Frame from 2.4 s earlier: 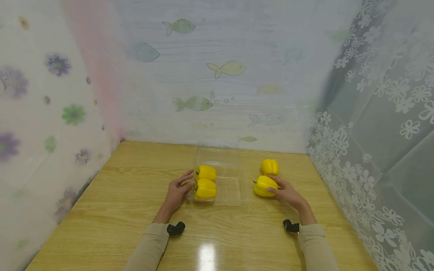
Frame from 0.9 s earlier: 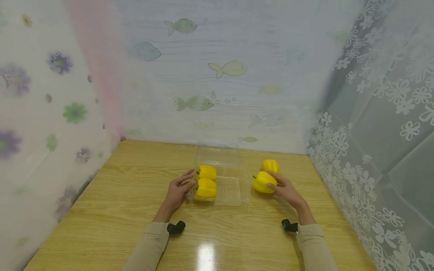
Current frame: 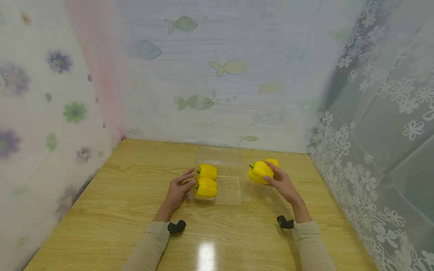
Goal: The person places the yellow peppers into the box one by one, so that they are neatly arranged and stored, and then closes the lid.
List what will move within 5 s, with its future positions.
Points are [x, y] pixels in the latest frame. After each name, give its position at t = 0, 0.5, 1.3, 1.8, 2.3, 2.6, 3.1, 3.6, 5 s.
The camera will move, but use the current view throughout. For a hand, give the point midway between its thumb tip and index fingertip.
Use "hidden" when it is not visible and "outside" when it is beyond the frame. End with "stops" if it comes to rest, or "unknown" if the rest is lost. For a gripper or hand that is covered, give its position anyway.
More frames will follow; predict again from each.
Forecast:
yellow bell pepper: [261, 172] [254, 173] [241, 176] [234, 176] [231, 176] stops
right hand: [263, 169] [256, 169] [242, 172] [235, 172] [231, 172] [229, 172] stops

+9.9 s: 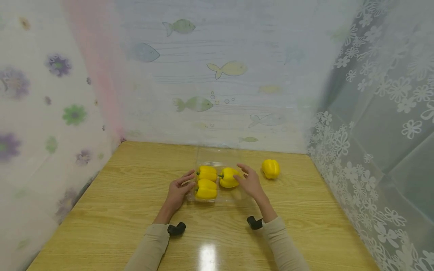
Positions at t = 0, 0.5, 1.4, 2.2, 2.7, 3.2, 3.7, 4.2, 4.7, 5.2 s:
yellow bell pepper: [271, 169] [271, 169] [271, 169] [270, 169] [268, 170] [267, 171] [265, 174] [265, 174] [261, 170] [254, 168]
right hand: [233, 169] [251, 164] [273, 168] [271, 165] [269, 167] [267, 168] [265, 170] [266, 170] [262, 166] [255, 165]

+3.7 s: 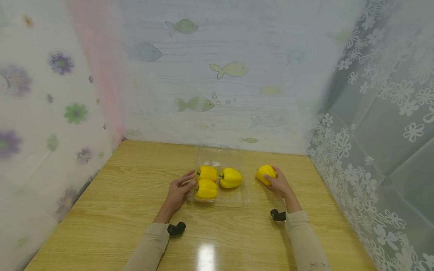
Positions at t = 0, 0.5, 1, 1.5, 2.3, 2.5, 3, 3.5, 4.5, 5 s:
yellow bell pepper: [266, 175] [266, 174] [261, 171] [254, 169] [244, 177] [241, 179] [238, 181] [237, 183] [231, 187] [230, 189]
right hand: [266, 171] [267, 170] [262, 167] [256, 166] [244, 173] [241, 174] [239, 177] [236, 179] [228, 183] [227, 185]

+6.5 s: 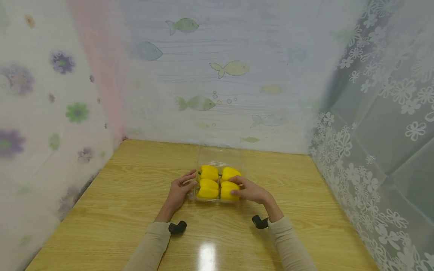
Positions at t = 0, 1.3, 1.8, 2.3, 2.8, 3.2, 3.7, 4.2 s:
right hand: [227, 186] [236, 179] [247, 169] [246, 169] [245, 164] [243, 161] [243, 158] [244, 153]

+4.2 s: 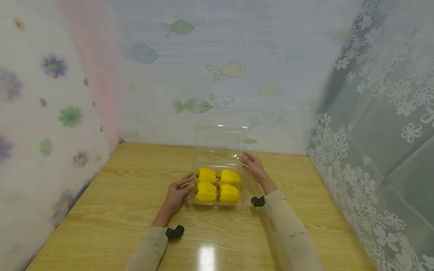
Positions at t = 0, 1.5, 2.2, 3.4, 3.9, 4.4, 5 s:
clear plastic box with hinged lid: [218, 179] [218, 178] [218, 178] [218, 180] [222, 185] [222, 188] [221, 190]
right hand: [241, 155] [243, 151] [245, 150] [248, 153] [249, 160] [250, 170] [248, 184]

